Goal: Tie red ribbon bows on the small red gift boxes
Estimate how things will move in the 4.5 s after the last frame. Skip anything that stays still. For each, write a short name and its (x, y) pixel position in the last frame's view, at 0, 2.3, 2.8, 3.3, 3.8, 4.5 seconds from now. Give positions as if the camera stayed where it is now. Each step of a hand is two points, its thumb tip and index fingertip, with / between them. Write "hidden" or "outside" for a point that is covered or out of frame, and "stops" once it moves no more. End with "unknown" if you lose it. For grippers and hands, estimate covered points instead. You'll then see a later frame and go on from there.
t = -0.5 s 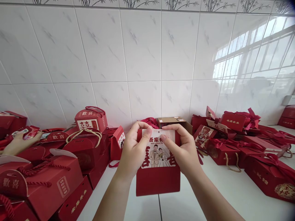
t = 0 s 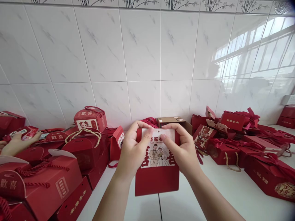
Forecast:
red gift box with white wedding card: (157, 161) hidden hidden (127, 154) (158, 159) (159, 159)
gold handle strap: hidden hidden (186, 140) (179, 141) (172, 158) (171, 162)
right hand: (162, 135)/(163, 130) (183, 145)/(184, 143) (182, 130)/(179, 128) (178, 128)/(176, 126) (174, 149)/(167, 147) (172, 148)/(174, 144)

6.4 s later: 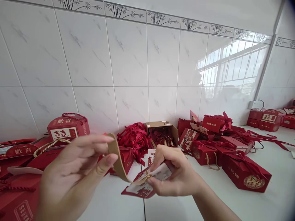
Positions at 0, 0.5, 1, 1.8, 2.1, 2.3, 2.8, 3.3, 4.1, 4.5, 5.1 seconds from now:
red gift box with white wedding card: (147, 182) (148, 172) (151, 171) (155, 176) (155, 176) (152, 181) (147, 165) (154, 165) (146, 170) (135, 182) (141, 186)
gold handle strap: (118, 161) (138, 175) (138, 174) (137, 181) (139, 184) (143, 185) (153, 199) (159, 201) (151, 192) (146, 150) (144, 144)
left hand: (117, 149)/(106, 141) (143, 162)/(146, 159) (151, 166)/(155, 164) (152, 173)/(154, 168) (158, 172)/(159, 164) (155, 175)/(157, 178) (151, 187)/(159, 181) (152, 185)/(165, 190) (147, 183)/(156, 180) (148, 162)/(148, 142) (145, 145)/(146, 142)
right hand: (150, 185)/(157, 177) (156, 177)/(164, 171) (156, 177)/(164, 172) (158, 184)/(167, 177) (159, 181)/(168, 174) (158, 184)/(168, 176) (163, 179)/(168, 176) (170, 184)/(173, 152) (165, 182)/(160, 179) (154, 158)/(157, 162) (142, 162)/(145, 154)

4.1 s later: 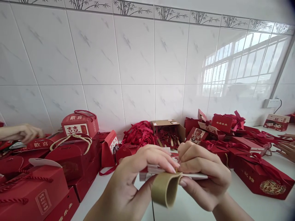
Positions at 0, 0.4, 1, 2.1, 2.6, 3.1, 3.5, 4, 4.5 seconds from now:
red gift box with white wedding card: (168, 166) (161, 178) (162, 182) (171, 187) (163, 185) (223, 102) (227, 116) stops
gold handle strap: (165, 188) (156, 147) (154, 141) (161, 147) (147, 144) (204, 113) (209, 113) stops
left hand: (163, 180)/(174, 177) (161, 158)/(161, 138) (156, 141)/(156, 138) (160, 147)/(164, 144) (149, 144)/(149, 139) (138, 142)/(133, 126) (139, 143)/(138, 133) (134, 143)/(132, 139) unknown
right hand: (182, 179)/(177, 176) (167, 155)/(169, 159) (153, 158)/(155, 151) (154, 163)/(157, 160) (159, 167)/(158, 164) (192, 122)/(205, 109) (183, 128)/(183, 119) (173, 143)/(170, 137) (166, 151)/(165, 145)

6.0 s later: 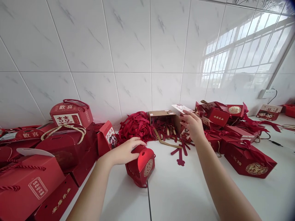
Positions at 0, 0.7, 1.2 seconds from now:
white wedding card: (183, 109) (206, 99) (186, 98)
left hand: (139, 155)/(146, 146) (126, 152)/(126, 145) unknown
right hand: (184, 115)/(183, 110) (200, 107)/(198, 99) (185, 113)/(181, 108)

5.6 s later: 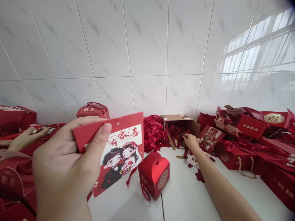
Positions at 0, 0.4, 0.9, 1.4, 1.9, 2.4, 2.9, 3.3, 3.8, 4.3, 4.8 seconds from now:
red gift box with cartoon couple: (115, 153) (129, 152) (138, 153) (138, 164) outside outside (157, 179) (177, 186) (176, 186) (189, 169) (195, 164)
red handle strap: hidden hidden (180, 139) (187, 124) (207, 213) (196, 189) outside (189, 191) (191, 187) (200, 168) (175, 148)
left hand: (110, 125)/(104, 123) (126, 127)/(123, 129) (134, 129)/(128, 128) (133, 139)/(129, 137) outside (188, 214)/outside (158, 151)/(158, 150) (177, 166)/(184, 167) (178, 165)/(186, 166) (207, 177)/(175, 144) (163, 157)/(158, 156)
right hand: (183, 136)/(185, 135) (182, 138)/(184, 137) (181, 138)/(183, 136) (186, 120)/(186, 118) (237, 219)/outside (210, 178)/(200, 194) unknown

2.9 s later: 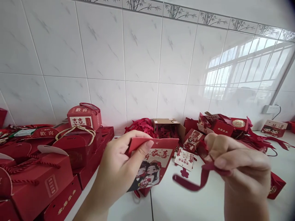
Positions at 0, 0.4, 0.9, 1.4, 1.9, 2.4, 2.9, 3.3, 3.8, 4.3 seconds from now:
red gift box with cartoon couple: (151, 163) (165, 165) (164, 165) (174, 156) (178, 152) (177, 153) (162, 166) (170, 163) (176, 159) (172, 157)
red handle strap: (199, 181) (173, 168) (174, 165) (181, 154) (164, 142) (156, 143) (136, 148) (154, 166) (157, 168) (164, 182)
left hand: (152, 142)/(152, 143) (165, 151)/(170, 152) (166, 151)/(171, 150) (186, 161)/(164, 138) (155, 150)/(150, 150) (144, 143)/(143, 143) (135, 138)/(123, 125) (154, 163)/(168, 152) (164, 159)/(172, 159) (170, 174)/(182, 176)
right hand: (216, 163)/(215, 164) (175, 159)/(170, 162) (176, 153)/(174, 153) (181, 146)/(192, 144) (183, 137)/(192, 135) (185, 142)/(194, 141) (167, 171)/(174, 168) (176, 179)/(177, 178) (177, 173)/(181, 173) (178, 174)/(185, 174)

